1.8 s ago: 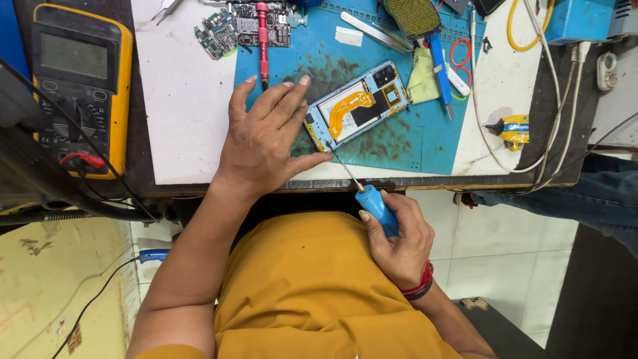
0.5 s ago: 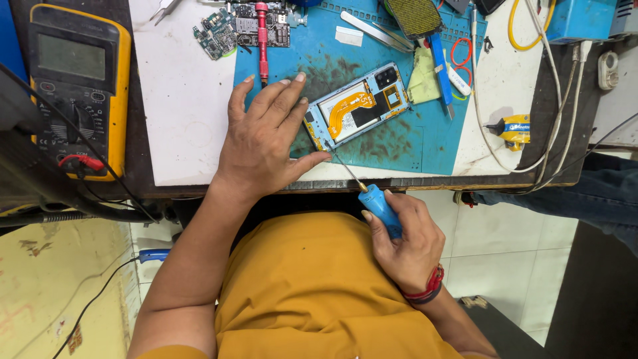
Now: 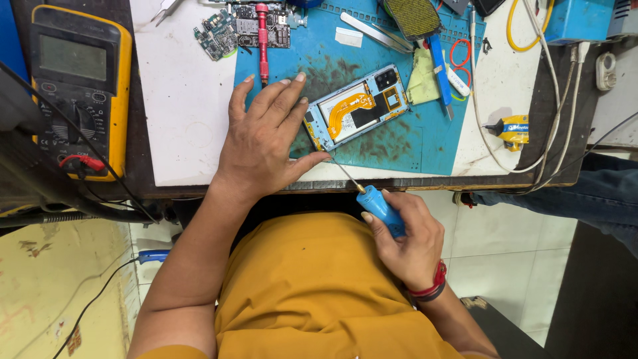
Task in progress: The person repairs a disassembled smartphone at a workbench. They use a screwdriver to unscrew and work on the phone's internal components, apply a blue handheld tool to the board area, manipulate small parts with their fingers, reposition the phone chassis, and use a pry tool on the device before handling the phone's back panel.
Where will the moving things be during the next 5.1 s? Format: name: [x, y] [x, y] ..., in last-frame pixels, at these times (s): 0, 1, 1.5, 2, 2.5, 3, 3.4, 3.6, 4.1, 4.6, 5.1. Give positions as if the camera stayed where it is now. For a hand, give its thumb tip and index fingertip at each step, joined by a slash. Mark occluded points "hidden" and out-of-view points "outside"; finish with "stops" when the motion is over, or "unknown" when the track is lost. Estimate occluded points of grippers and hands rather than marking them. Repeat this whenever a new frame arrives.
blue cylindrical rotary tool: [381, 210] [498, 98] stops
red precision screwdriver: [263, 42] [280, 44] [381, 84] [355, 104] [336, 108] [329, 103] [319, 99] [321, 97] [324, 97] [328, 96] [339, 97]
left hand: [327, 160]/[303, 105] [266, 74]/[257, 74] [312, 115]/[314, 98] [282, 117]/[262, 78] [328, 147]/[305, 76] [327, 152]/[300, 72] stops
right hand: [368, 215]/[387, 195] [376, 136]/[399, 118] [382, 83]/[396, 54] [346, 110]/[375, 83] [322, 120]/[344, 108] [336, 102]/[333, 87] [327, 100]/[324, 85] [330, 97]/[325, 79] [332, 99]/[327, 79] [336, 99]/[333, 79] [350, 93]/[363, 64]

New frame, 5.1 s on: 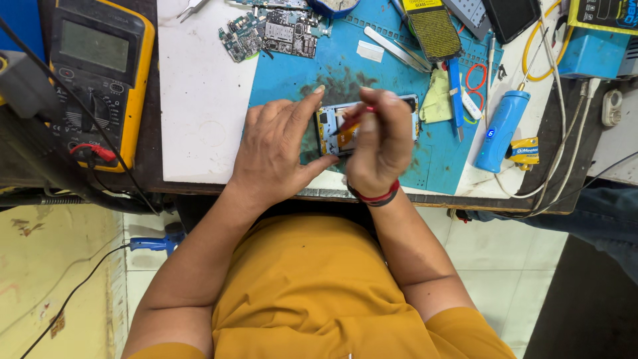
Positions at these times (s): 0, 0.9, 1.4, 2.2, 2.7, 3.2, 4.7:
light blue disassembled smartphone: [366, 126] [388, 121] [381, 119] [342, 97] [349, 87] [439, 64] [328, 74]
red precision screwdriver: [354, 118] [439, 179] [405, 150] [359, 75] [388, 60] [513, 70] [427, 53]
left hand: [336, 166]/[319, 89] [356, 130]/[345, 90] [358, 149]/[360, 94] [318, 150]/[259, 63] [317, 147]/[254, 62] [384, 142]/[352, 47] [311, 61]/[314, 28]
right hand: [365, 115]/[383, 91] [419, 184]/[448, 172] [393, 152]/[396, 122] [375, 88]/[351, 69] [380, 64]/[372, 52] [473, 70]/[466, 58] [356, 117]/[361, 92]

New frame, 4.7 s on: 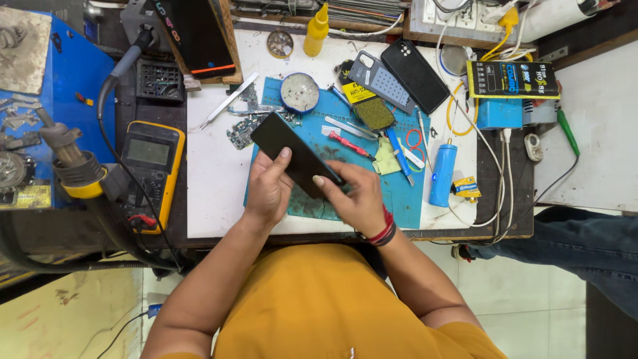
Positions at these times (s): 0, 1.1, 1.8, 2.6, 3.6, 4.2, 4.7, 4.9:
light blue disassembled smartphone: [297, 157] [311, 178] [314, 177] [304, 165] [334, 185] [314, 181] [305, 173] [314, 156]
left hand: [286, 150]/[288, 128] [305, 182]/[324, 153] [307, 178]/[328, 151] [296, 174]/[316, 148] [314, 191]/[322, 176] [300, 187]/[313, 173] [305, 179]/[309, 167] [308, 167]/[311, 159]
right hand: [320, 180]/[322, 164] [321, 179]/[345, 163] [328, 177]/[346, 166] [319, 184]/[332, 180] [352, 189]/[356, 185] [337, 190]/[335, 183] [319, 176]/[317, 158] [339, 158]/[357, 131]

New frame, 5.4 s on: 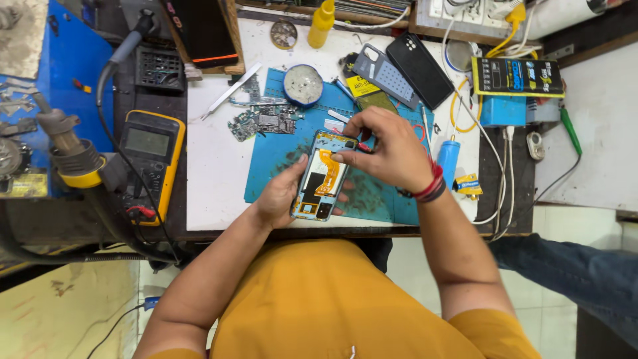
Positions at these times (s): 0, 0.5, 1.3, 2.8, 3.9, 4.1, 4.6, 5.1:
light blue disassembled smartphone: [324, 177] [318, 170] [309, 168] [288, 152] [274, 147] [273, 147] [269, 146] [310, 158]
left hand: [303, 154]/[341, 160] [295, 149]/[332, 153] [280, 137]/[317, 138] [275, 124]/[281, 106] [246, 128]/[267, 112] [224, 143]/[258, 111] [205, 153]/[251, 109] [201, 162]/[290, 151]
right hand: [339, 158]/[351, 135] [331, 155]/[354, 129] [313, 141]/[332, 139] [311, 182]/[323, 171] [311, 165]/[322, 166] [311, 163]/[324, 163] [301, 185]/[310, 173] [350, 149]/[344, 141]

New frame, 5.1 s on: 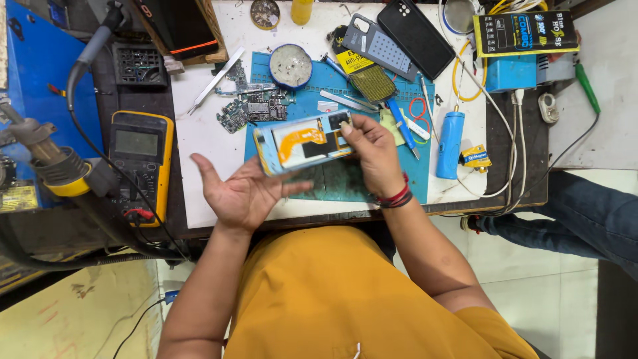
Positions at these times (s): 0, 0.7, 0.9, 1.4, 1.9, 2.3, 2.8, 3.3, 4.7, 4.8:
light blue disassembled smartphone: [305, 143] [319, 155] [319, 158] [312, 154] [312, 156] [313, 156] [315, 155] [316, 154] [314, 160] [314, 162]
red precision screwdriver: [348, 121] [347, 120] [343, 119] [374, 124] [332, 130] [321, 136] [317, 129] [347, 114] [323, 125] [320, 127]
left hand: [192, 157]/[283, 137] [304, 157]/[330, 146] [311, 161]/[325, 140] [281, 144]/[323, 139] [288, 144]/[320, 138] [289, 147]/[320, 141] [293, 146]/[325, 140] [292, 145]/[328, 142] [292, 150]/[325, 149] [293, 152]/[326, 151]
right hand: [346, 128]/[340, 122] [350, 127]/[351, 116] [354, 126]/[351, 112] [358, 129]/[372, 110] [323, 140]/[353, 114] [312, 142]/[336, 127] [325, 132]/[331, 114] [349, 121]/[373, 98] [320, 141]/[323, 115] [317, 144]/[319, 114]

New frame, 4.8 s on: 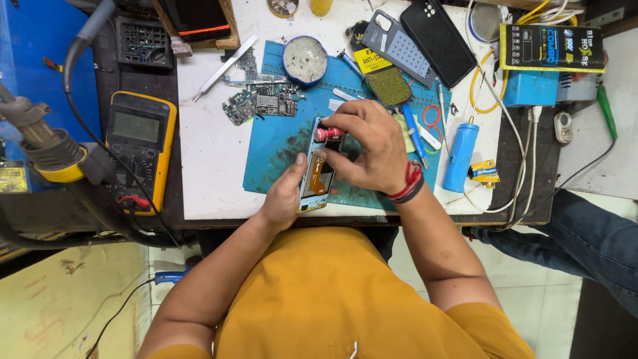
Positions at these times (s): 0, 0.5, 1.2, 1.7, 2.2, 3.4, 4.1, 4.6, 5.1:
red precision screwdriver: [330, 134] [334, 148] [341, 146] [360, 158] [359, 158] [365, 132] stops
blue-handled pry blade: [414, 134] [414, 134] [414, 134] [414, 134] [414, 134] [440, 156] [355, 182] [355, 177] [345, 220]
left hand: [298, 154]/[331, 155] [305, 155]/[335, 159] [310, 150]/[338, 162] [308, 150]/[338, 148] [316, 160]/[328, 131] [324, 187]/[296, 127] [326, 187]/[296, 127] [325, 187]/[296, 127] [324, 181]/[295, 131]
right hand: [325, 151]/[330, 122] [337, 152]/[331, 129] [351, 149]/[350, 136] [338, 143]/[352, 122] [335, 145]/[354, 120] [407, 170]/[415, 159] [321, 192]/[319, 176] [321, 187]/[316, 174] [315, 193]/[310, 189]

